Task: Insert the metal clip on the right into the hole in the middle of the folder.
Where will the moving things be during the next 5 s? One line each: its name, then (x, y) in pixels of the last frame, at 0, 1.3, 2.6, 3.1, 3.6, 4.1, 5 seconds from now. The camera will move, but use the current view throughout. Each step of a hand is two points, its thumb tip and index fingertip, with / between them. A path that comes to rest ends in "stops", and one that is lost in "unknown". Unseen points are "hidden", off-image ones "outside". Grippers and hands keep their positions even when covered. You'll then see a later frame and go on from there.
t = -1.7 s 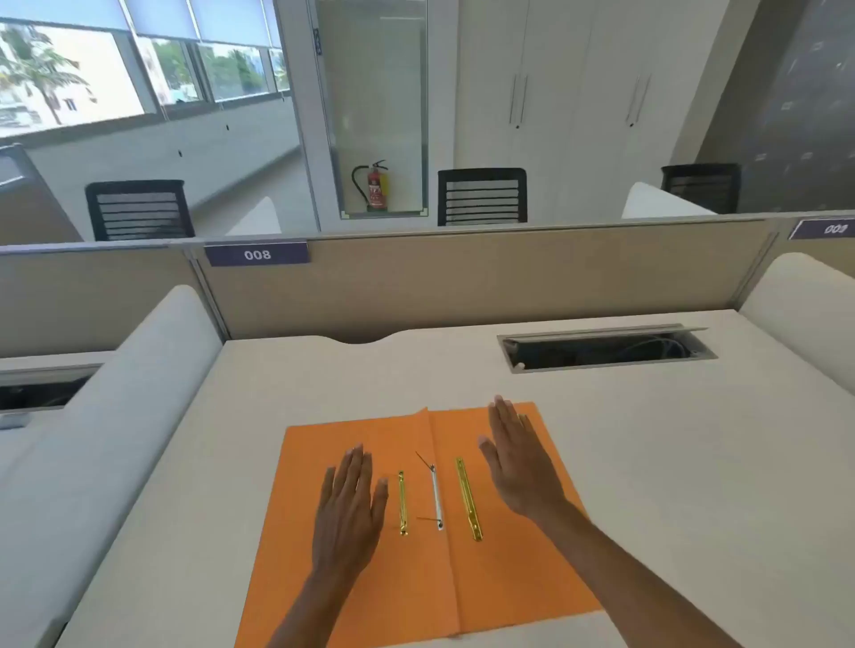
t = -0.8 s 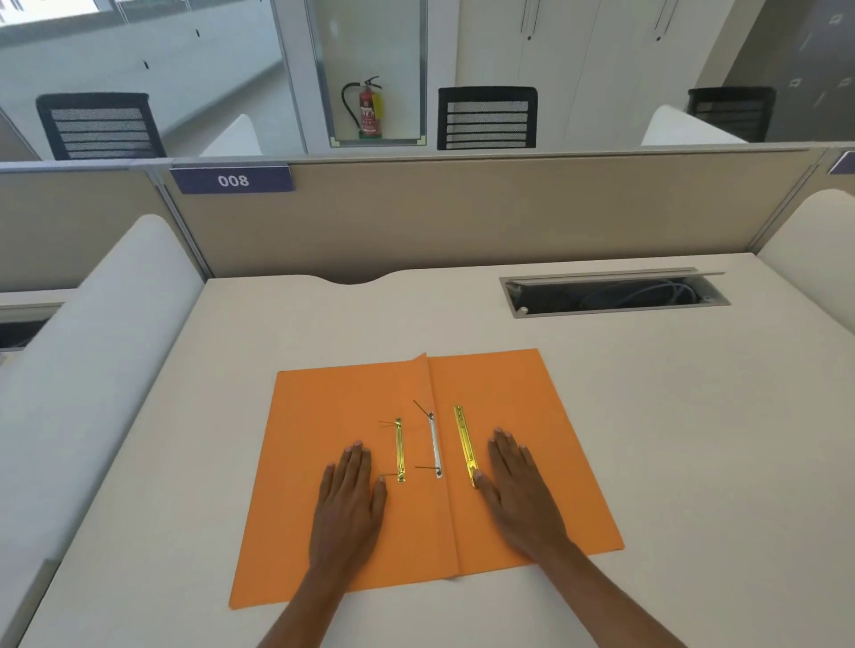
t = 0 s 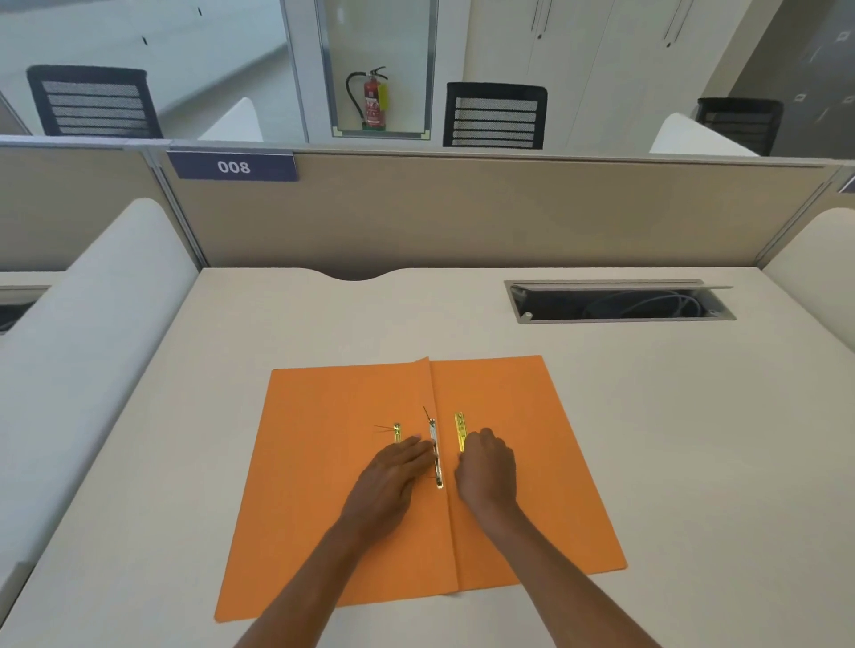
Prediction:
gold metal clip bar: (462, 441) (458, 444) (442, 454) (443, 445) stops
left hand: (410, 467)/(436, 449) (431, 426)/(436, 422) (423, 483)/(434, 456) (434, 476)/(440, 480) stops
right hand: (469, 451)/(466, 450) (456, 446)/(458, 449) (439, 450)/(441, 458) (439, 440)/(441, 447) stops

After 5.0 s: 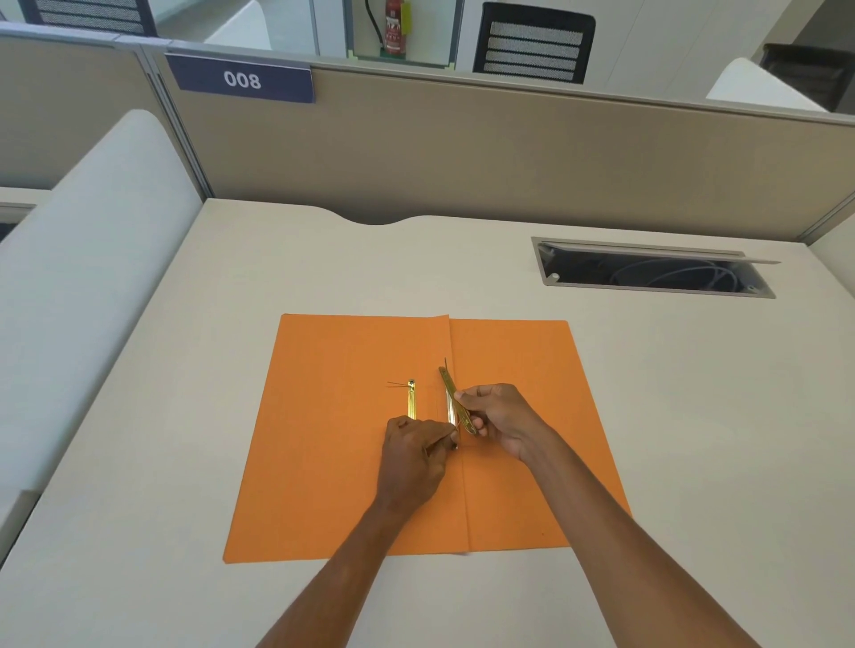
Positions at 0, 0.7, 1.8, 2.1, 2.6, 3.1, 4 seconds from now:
left hand: (448, 438)/(457, 440) (446, 436)/(457, 439) (452, 431)/(458, 433) (453, 430)/(457, 436) (453, 430)/(455, 438) (452, 430)/(458, 430) (462, 423)/(467, 418)

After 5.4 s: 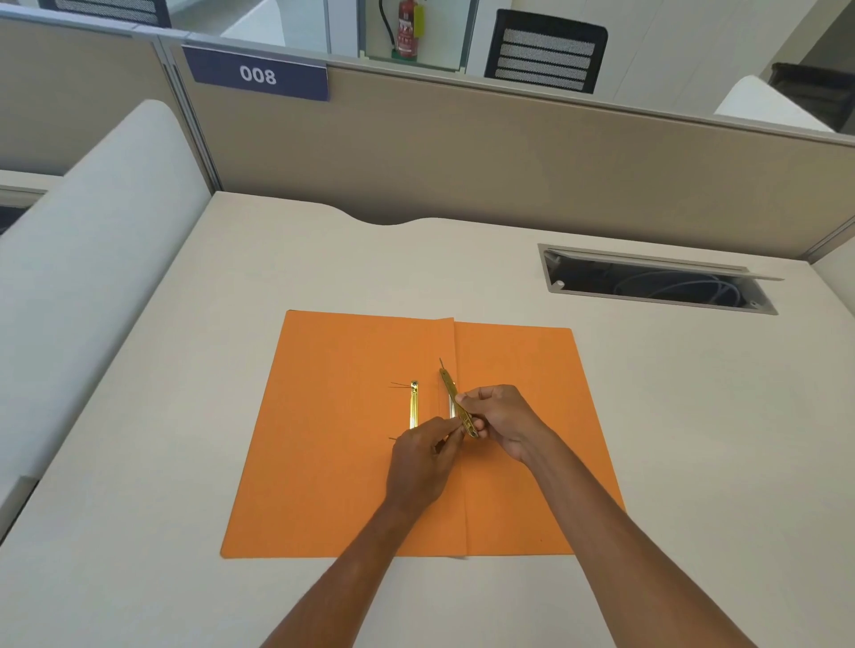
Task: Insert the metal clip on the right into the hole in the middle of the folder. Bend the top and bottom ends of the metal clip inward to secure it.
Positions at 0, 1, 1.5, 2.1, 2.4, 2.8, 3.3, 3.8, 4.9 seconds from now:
left hand: (459, 428)/(467, 426) (450, 446)/(451, 409) (452, 449)/(456, 405) (453, 446)/(453, 415) (450, 445)/(451, 418) (449, 446)/(453, 415) (449, 440)/(452, 417) (462, 435)/(449, 416) (462, 434)/(450, 415)
right hand: (455, 400)/(457, 407) (457, 416)/(464, 412) (455, 420)/(465, 420) (471, 460)/(460, 470) (468, 459)/(460, 474) (463, 485)/(452, 481) (482, 400)/(480, 405) (466, 387)/(464, 394) (464, 380)/(465, 383)

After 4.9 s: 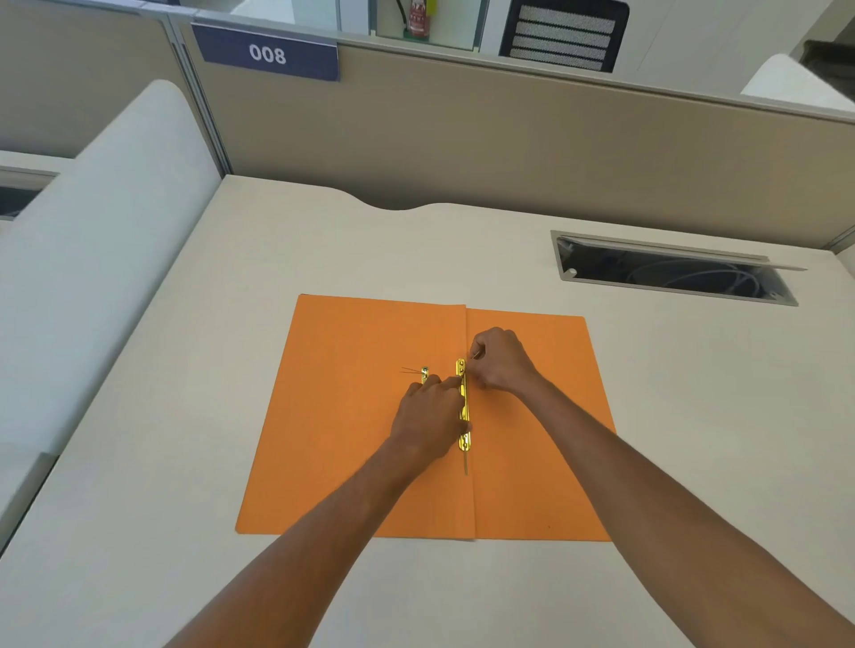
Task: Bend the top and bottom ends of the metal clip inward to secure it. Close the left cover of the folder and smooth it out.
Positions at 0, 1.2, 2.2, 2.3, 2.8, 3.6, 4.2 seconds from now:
left hand: (470, 421)/(459, 402) (471, 421)/(458, 401) (470, 421)/(456, 410) (469, 422)/(458, 409) (451, 418)/(445, 395) (312, 453)/(255, 447) (319, 475)/(252, 458)
right hand: (473, 367)/(474, 370) (469, 359)/(465, 365) (515, 361)/(513, 365) (536, 392)/(536, 377) (532, 424)/(544, 388) stops

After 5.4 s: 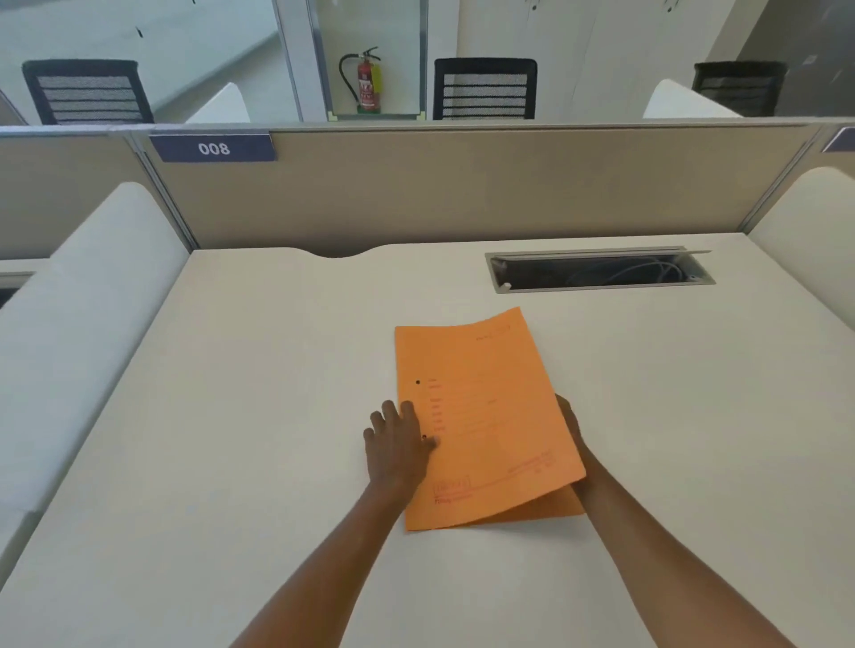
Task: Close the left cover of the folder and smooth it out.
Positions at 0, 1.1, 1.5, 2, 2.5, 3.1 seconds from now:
orange paper folder: (485, 421) (465, 381) (459, 380) (412, 358) (383, 345) (380, 345)
left hand: (436, 433)/(407, 415) (380, 398)/(385, 384) (373, 399)/(379, 387) (328, 368)/(332, 357) (309, 340)/(311, 336) (309, 340)/(312, 342)
right hand: (531, 405)/(529, 417) (544, 372)/(536, 373) (536, 370)/(528, 369) (477, 337)/(476, 338) (435, 319)/(438, 322) (434, 321)/(440, 331)

